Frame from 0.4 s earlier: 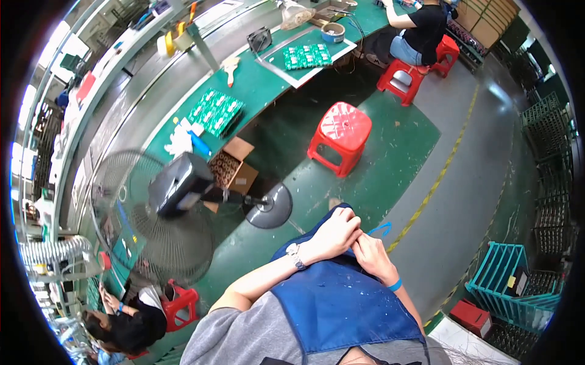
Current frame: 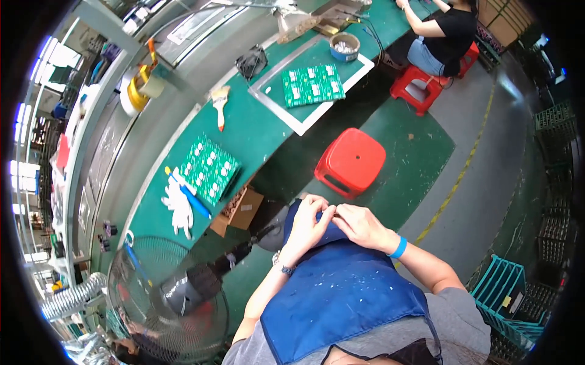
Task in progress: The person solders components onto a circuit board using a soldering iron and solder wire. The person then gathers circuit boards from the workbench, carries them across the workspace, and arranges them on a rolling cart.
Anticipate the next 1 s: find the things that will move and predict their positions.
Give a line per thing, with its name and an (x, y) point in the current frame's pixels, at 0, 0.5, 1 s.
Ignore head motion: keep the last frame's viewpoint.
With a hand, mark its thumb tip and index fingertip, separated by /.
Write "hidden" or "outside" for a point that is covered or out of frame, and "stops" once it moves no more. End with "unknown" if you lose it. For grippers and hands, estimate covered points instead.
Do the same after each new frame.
left hand: (333, 210)/(327, 212) (289, 124)/(278, 109) (282, 128)/(277, 119)
right hand: (336, 220)/(340, 215) (359, 133)/(361, 137) (363, 104)/(365, 109)

